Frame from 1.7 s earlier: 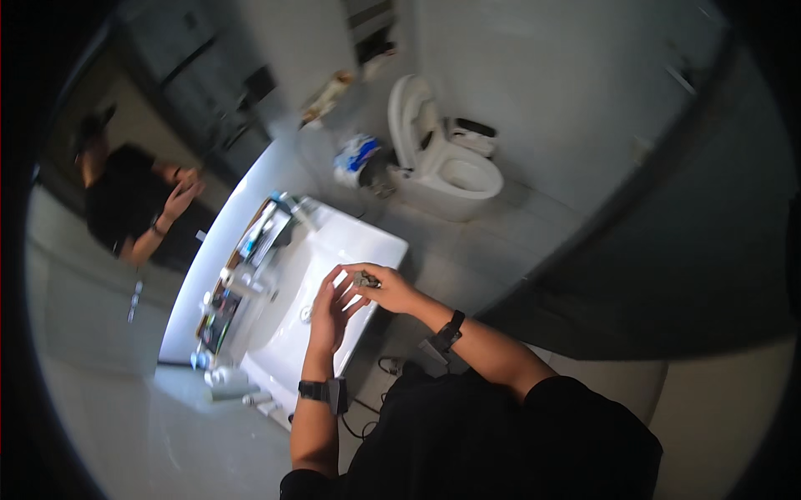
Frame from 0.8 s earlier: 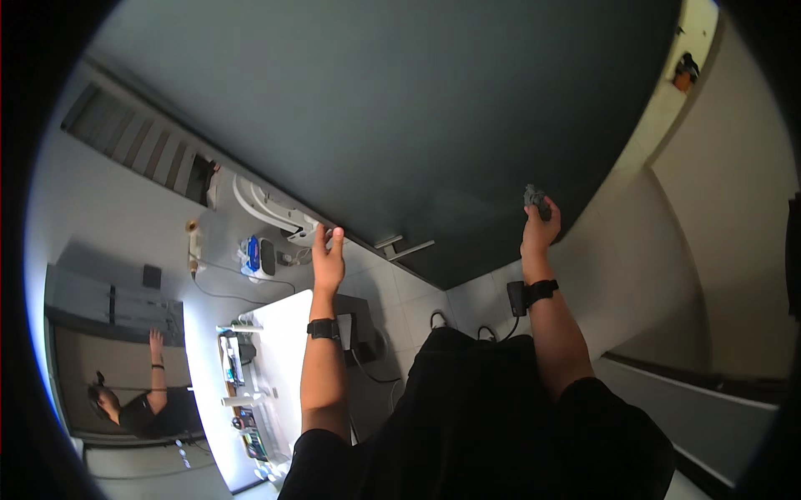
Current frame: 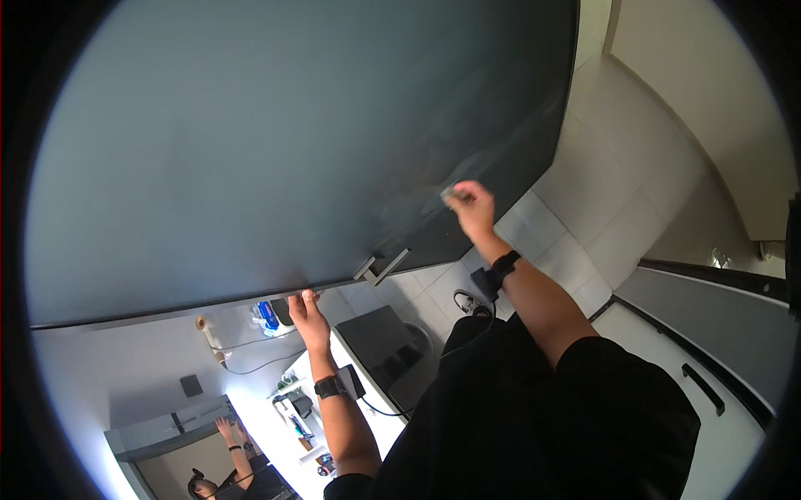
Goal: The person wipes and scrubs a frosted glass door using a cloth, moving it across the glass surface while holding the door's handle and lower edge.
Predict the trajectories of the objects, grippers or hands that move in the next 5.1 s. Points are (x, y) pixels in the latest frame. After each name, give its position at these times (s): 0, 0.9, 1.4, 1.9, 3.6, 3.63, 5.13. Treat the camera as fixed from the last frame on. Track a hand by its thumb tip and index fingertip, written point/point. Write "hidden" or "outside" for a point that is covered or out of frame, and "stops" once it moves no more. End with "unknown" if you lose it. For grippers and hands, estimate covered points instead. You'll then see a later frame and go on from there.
gray cleaning cloth: (452, 196) (506, 172) (475, 191) (534, 150) (468, 199) (477, 195) (368, 259)
frosted glass door: (325, 144) (335, 138) (391, 79) (393, 61) (390, 71) (387, 72) (346, 153)
left hand: (305, 289)/(308, 286) (301, 289)/(303, 285) (283, 288)/(292, 292) (275, 292)/(281, 284) (268, 294)/(273, 288) (269, 294)/(274, 287) (281, 277)/(293, 283)
right hand: (447, 196)/(454, 190) (502, 174)/(511, 169) (474, 189)/(478, 187) (531, 145)/(536, 148) (468, 192)/(469, 192) (481, 186)/(481, 185) (372, 256)/(374, 257)

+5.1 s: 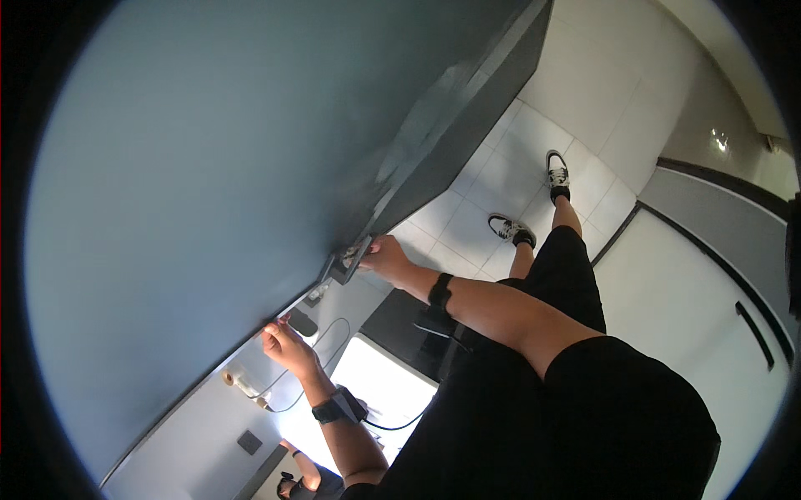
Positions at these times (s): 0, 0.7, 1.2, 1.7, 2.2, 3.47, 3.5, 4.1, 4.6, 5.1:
gray cleaning cloth: (355, 256) (412, 192) (457, 133) (390, 214) (496, 64) (538, 39) (544, 35) (560, 25) (566, 17) (561, 16)
frosted glass door: (257, 162) (252, 154) (255, 165) (271, 174) (342, 130) (390, 65) (388, 62) (359, 45) (358, 37) (366, 45)
left hand: (266, 324)/(282, 322) (265, 324)/(283, 323) (263, 324)/(280, 322) (259, 330)/(274, 317) (277, 330)/(272, 297) (352, 272)/(335, 259) (351, 271)/(334, 259) (346, 264)/(331, 247) stops
right hand: (359, 251)/(362, 251) (399, 189)/(406, 192) (446, 138)/(449, 133) (384, 216)/(391, 210) (494, 72)/(501, 62) (525, 59)/(535, 43) (530, 55)/(538, 39) (534, 35)/(554, 17) (559, 20)/(565, 12) (543, 31)/(555, 12)

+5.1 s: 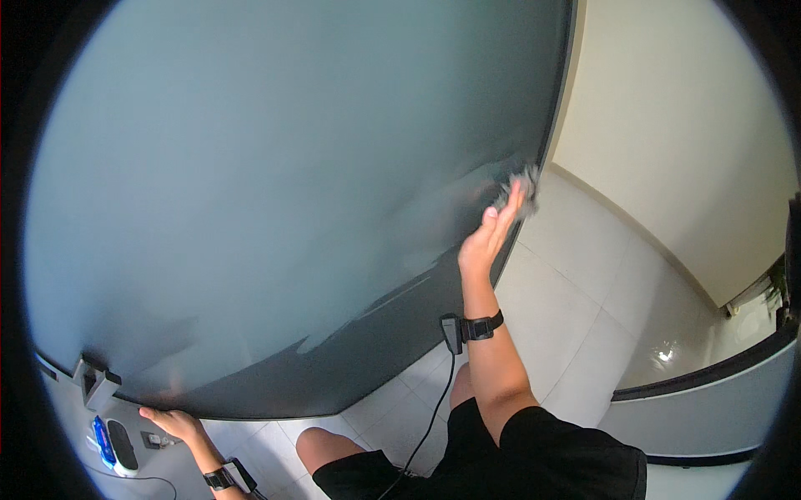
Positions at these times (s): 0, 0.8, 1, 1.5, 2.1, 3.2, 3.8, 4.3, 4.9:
gray cleaning cloth: (521, 191) (497, 241) (475, 225) (442, 270) (501, 246) (483, 265) (499, 261) (395, 293) (447, 259)
frosted glass door: (294, 194) (285, 224) (298, 232) (302, 245) (298, 248) (305, 258) stops
right hand: (492, 211)/(514, 189) (493, 249)/(503, 234) (457, 259)/(471, 222) (414, 310)/(426, 270) (501, 249)/(507, 238) (459, 280)/(476, 259) (475, 272)/(486, 257) (378, 336)/(376, 296) (395, 318)/(415, 278)

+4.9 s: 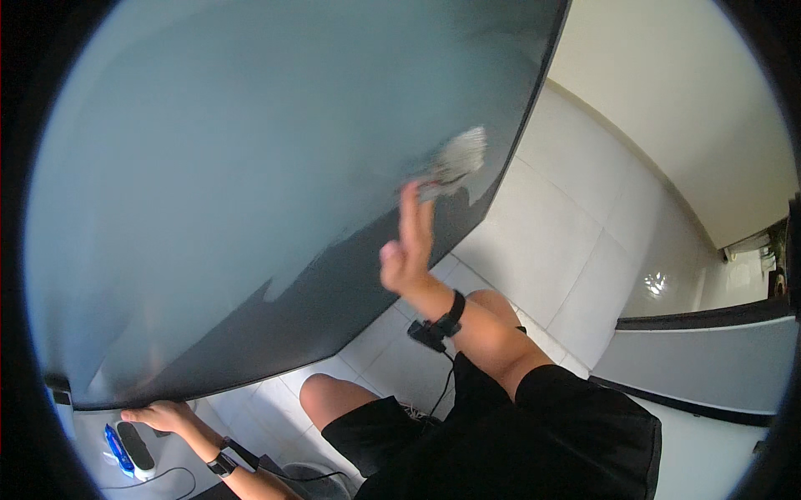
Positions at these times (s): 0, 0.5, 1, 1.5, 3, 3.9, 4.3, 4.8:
gray cleaning cloth: (453, 162) (478, 203) (506, 170) (492, 155) (436, 204) (457, 210) (392, 233) (436, 224)
frosted glass door: (282, 187) (273, 181) (278, 173) (280, 170) (283, 179) (273, 194) (264, 195) (269, 202)
right hand: (394, 238)/(414, 188) (464, 201)/(478, 192) (490, 176)/(498, 167) (479, 177)/(486, 160) (420, 232)/(423, 203) (442, 217)/(443, 213) (382, 247)/(390, 227) (427, 237)/(429, 224)

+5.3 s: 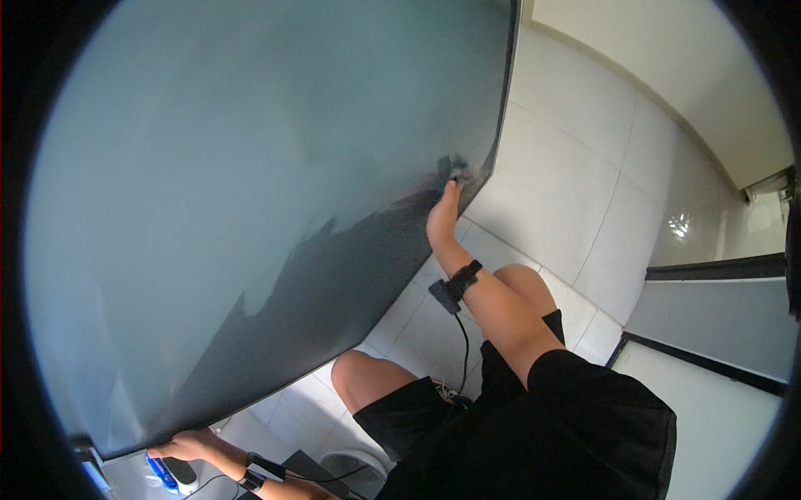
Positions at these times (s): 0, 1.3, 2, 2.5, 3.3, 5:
gray cleaning cloth: (457, 174) (489, 132) (477, 159) (481, 156) (483, 164) (480, 187)
frosted glass door: (269, 200) (268, 172) (276, 166) (272, 180) (277, 181) (283, 200)
left hand: (146, 452)/(142, 416) (142, 446)/(140, 411) (135, 438)/(135, 404) (146, 450)/(142, 414) (148, 455)/(144, 419) (154, 468)/(144, 437)
right hand: (450, 181)/(458, 169) (486, 139)/(487, 136) (479, 156)/(481, 152) (480, 172)/(486, 153) (482, 172)/(491, 157) (478, 196)/(481, 180)

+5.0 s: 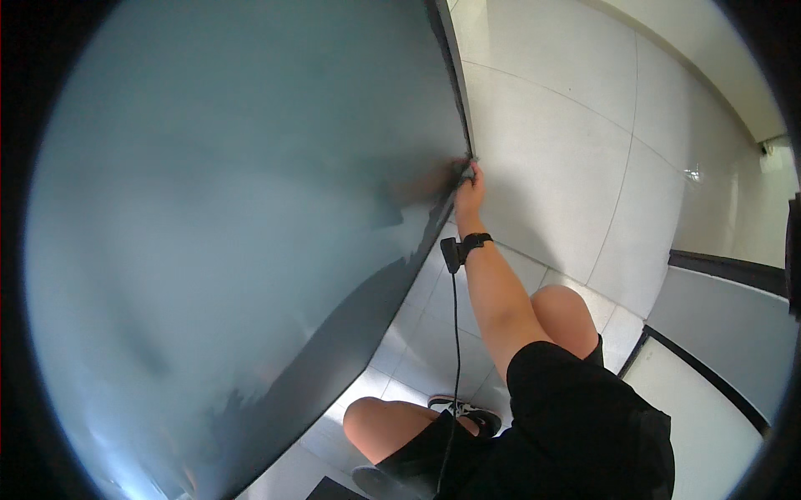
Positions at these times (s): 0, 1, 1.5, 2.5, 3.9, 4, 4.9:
gray cleaning cloth: (468, 170) (448, 167) (464, 166) (457, 198) (440, 214) (435, 220) (449, 214)
frosted glass door: (244, 225) (248, 232) (242, 225) (253, 235) (250, 232) (250, 232) (261, 246)
left hand: outside/(166, 491) outside/(163, 484) outside/(160, 483) outside/(156, 487) (156, 495)/(155, 485) (157, 495)/(156, 487) (151, 477)/(144, 481)
right hand: (467, 180)/(469, 160) (448, 194)/(456, 171) (461, 185)/(466, 164) (454, 209)/(457, 194) (444, 208)/(453, 191) (438, 222)/(446, 206) (443, 223)/(446, 211)

